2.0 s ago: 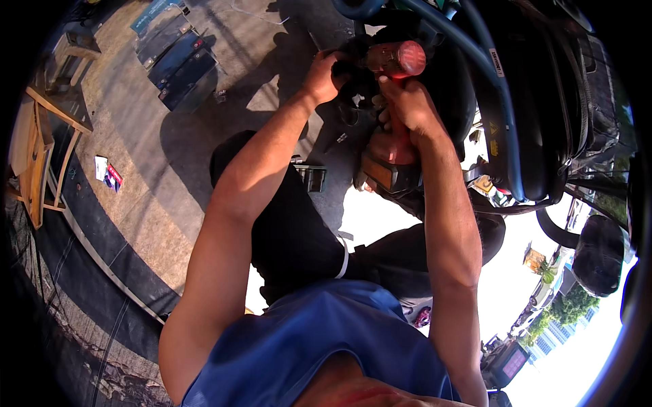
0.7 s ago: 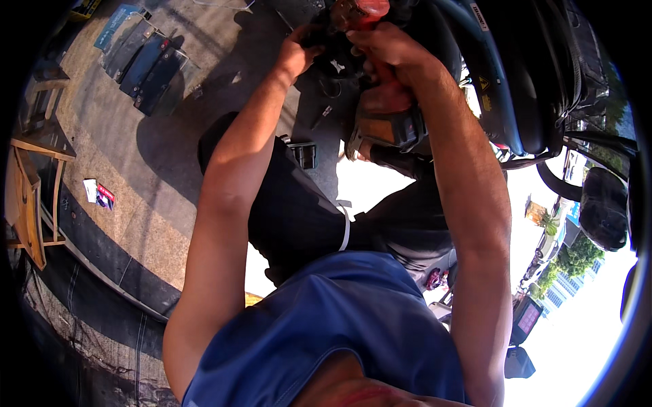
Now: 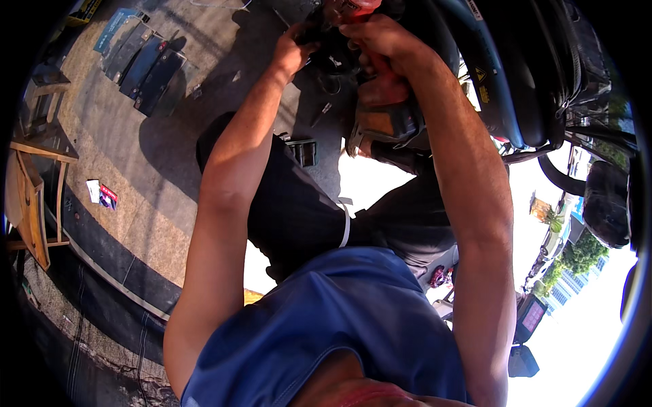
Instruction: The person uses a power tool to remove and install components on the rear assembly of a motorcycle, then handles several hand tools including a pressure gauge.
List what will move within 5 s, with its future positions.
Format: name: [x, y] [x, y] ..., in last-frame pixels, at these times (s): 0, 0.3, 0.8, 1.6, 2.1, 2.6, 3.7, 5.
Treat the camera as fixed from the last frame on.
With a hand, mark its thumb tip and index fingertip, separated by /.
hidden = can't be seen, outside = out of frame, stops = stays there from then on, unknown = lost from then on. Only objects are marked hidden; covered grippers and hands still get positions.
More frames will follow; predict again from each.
red cordless impact wrench: [373, 46] [376, 44] [384, 79] [382, 84] [388, 93] [388, 94] [388, 179] [522, 128]
left hand: [319, 47]/[316, 27] [320, 44]/[319, 27] [319, 56]/[327, 46] [324, 57]/[332, 49] [320, 46]/[321, 43] [325, 49]/[324, 45] [335, 129]/[333, 122] [403, 21]/[388, 22]
right hand: [338, 30]/[345, 36] [337, 26]/[348, 36] [358, 65]/[364, 78] [361, 69]/[369, 81] [355, 64]/[365, 73] [353, 57]/[357, 69] [400, 205]/[404, 175] [514, 125]/[515, 119]

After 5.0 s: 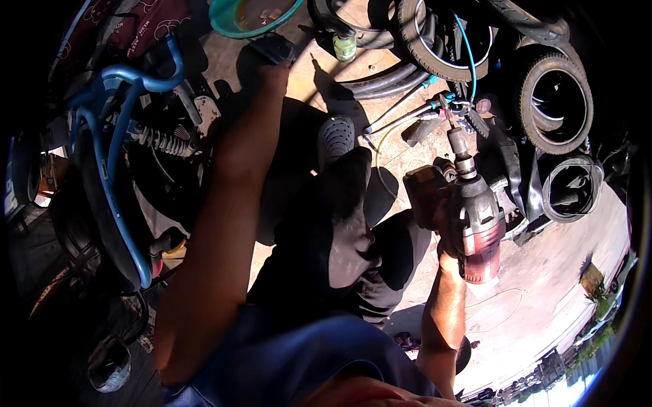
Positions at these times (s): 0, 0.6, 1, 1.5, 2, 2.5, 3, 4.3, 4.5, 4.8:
red cordless impact wrench: [471, 219] [434, 88] [383, 106] [381, 99] [374, 99] [387, 93] [364, 89] [362, 88] [366, 88] [360, 89]
black plastic swingarm cover: [271, 49] [277, 67] [223, 104] stops
left hand: [306, 60]/[296, 67] [289, 81]/[281, 85] [230, 127]/[221, 129] [232, 127]/[213, 126] [258, 117]/[226, 125] [253, 121]/[228, 128] [235, 126]/[242, 125] [235, 130]/[242, 128] [235, 128]/[241, 126] [233, 125]/[238, 123]
right hand: [446, 213]/[458, 198] [413, 100]/[419, 84] [364, 128]/[362, 122] [363, 126]/[358, 109] [362, 123]/[354, 108] [374, 122]/[371, 99] [355, 112]/[351, 101] [352, 113]/[348, 100] [356, 114]/[351, 98] [351, 114]/[346, 95]

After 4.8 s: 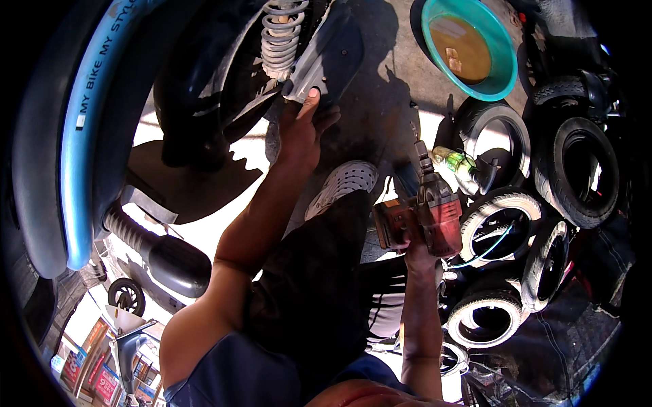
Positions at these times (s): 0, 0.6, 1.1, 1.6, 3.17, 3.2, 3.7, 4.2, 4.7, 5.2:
red cordless impact wrench: [434, 216] [435, 215] [434, 215] [443, 200] [371, 28] [368, 25] [490, 87] [485, 96] [474, 94] [507, 125]
left hand: [314, 92]/[313, 88] [325, 88]/[320, 81] [324, 83]/[323, 76] [321, 83]/[320, 79] [317, 84]/[319, 81] [317, 83]/[318, 80] [323, 83]/[321, 77] [320, 82]/[320, 77] [311, 84]/[311, 81] [349, 113]/[345, 106]
right hand: [405, 217]/[421, 203] [406, 218]/[420, 204] [407, 215]/[419, 203] [412, 204]/[422, 193] [397, 52]/[412, 43] [395, 51]/[407, 40] [404, 44]/[412, 41] [410, 44]/[419, 46] [413, 49]/[416, 53] [473, 146]/[477, 123]

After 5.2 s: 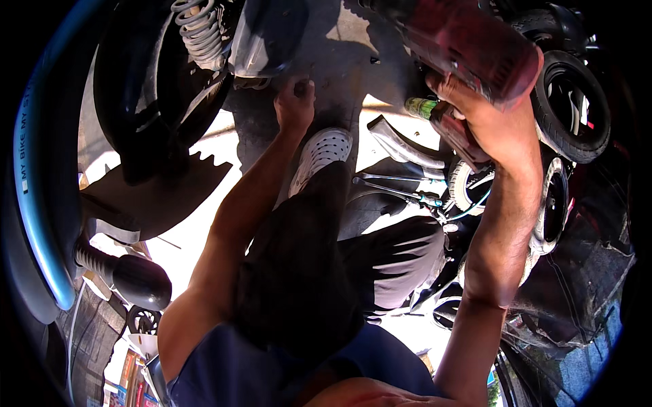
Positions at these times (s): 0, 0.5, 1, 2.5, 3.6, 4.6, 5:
red cordless impact wrench: [471, 56] [423, 186] [398, 193] [315, 4] [267, 18] [254, 21] [254, 24]
black plastic swingarm cover: [267, 36] [267, 36] [267, 36] [264, 35] [271, 47] stops
left hand: [308, 82]/[303, 76] [324, 75]/[322, 77] [308, 100]/[319, 95] [288, 71]/[277, 52] [272, 56]/[271, 45] [269, 48]/[274, 44] [270, 47]/[272, 43]
right hand: [435, 86]/[435, 60] [398, 195]/[406, 183] [372, 208]/[379, 190] [346, 30]/[324, 12] [309, 20]/[301, 12] [293, 15]/[292, 10] [304, 16]/[304, 11]

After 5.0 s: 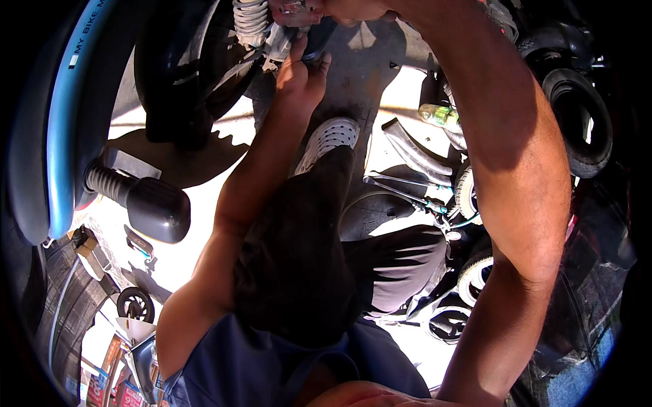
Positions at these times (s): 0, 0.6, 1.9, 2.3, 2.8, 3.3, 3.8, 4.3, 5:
red cordless impact wrench: [297, 10] [454, 28] [459, 19] [468, 59] [474, 121] [471, 191] [184, 354] [143, 334] [84, 262]
black plastic swingarm cover: [304, 39] [304, 25] [306, 24] [304, 28] [301, 27] [308, 17] stops
pair of metal tire levers: [394, 186] [394, 186] [394, 186] [394, 186] [394, 186] [394, 186] [394, 186] [388, 177] [364, 194]
tire pressure gauge with blue hose: [448, 226] [448, 226] [448, 226] [448, 226] [448, 226] [448, 226] [448, 226] [448, 226] [440, 248]
left hand: [300, 39]/[301, 37] [300, 36]/[305, 34] [306, 36]/[303, 35] [308, 37]/[304, 36] [297, 35]/[298, 35] [371, 184]/[392, 131] [222, 327]/[208, 284] [174, 327]/[156, 288] [83, 247]/[82, 245]
right hand: [344, 9]/[342, 6] outside outside outside [390, 6]/outside [426, 204]/[474, 148] [403, 193]/[413, 173] [406, 187]/[405, 184] [388, 220]/[390, 213]

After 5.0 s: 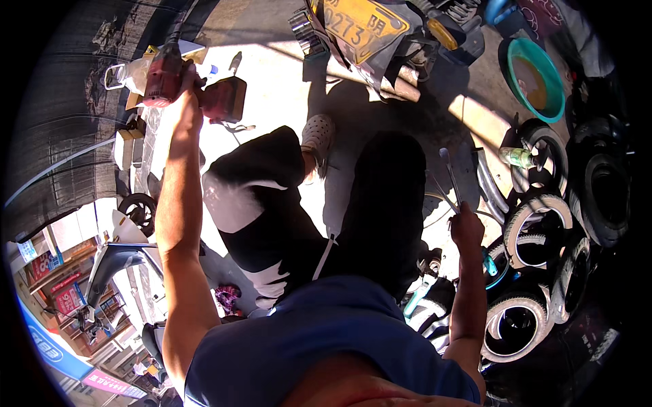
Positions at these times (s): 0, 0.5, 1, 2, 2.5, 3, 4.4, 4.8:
red cordless impact wrench: [178, 83] [232, 91] [234, 92] hidden hidden hidden hidden [245, 115]
pair of metal tire levers: [450, 185] [486, 174] [509, 205] [374, 266] hidden hidden [507, 225] [306, 111]
tire pressure gauge with blue hose: [487, 265] [510, 241] [533, 211] [499, 297] [510, 302] [494, 315] [448, 253] [301, 185]
left hand: [194, 68]/[191, 68] [245, 94]/[239, 94] [242, 102]/[238, 101] [488, 263]/[477, 281] [481, 288]/[491, 281] [480, 302]/[473, 288] [423, 279]/[457, 243] [334, 209]/[337, 194]
right hand: [460, 216]/[462, 212] [493, 219]/[498, 215] [500, 206]/[509, 206] [416, 271]/[429, 263] [532, 324]/[542, 322] [520, 336]/[528, 334] [475, 249]/[473, 226] [528, 153]/[548, 155]

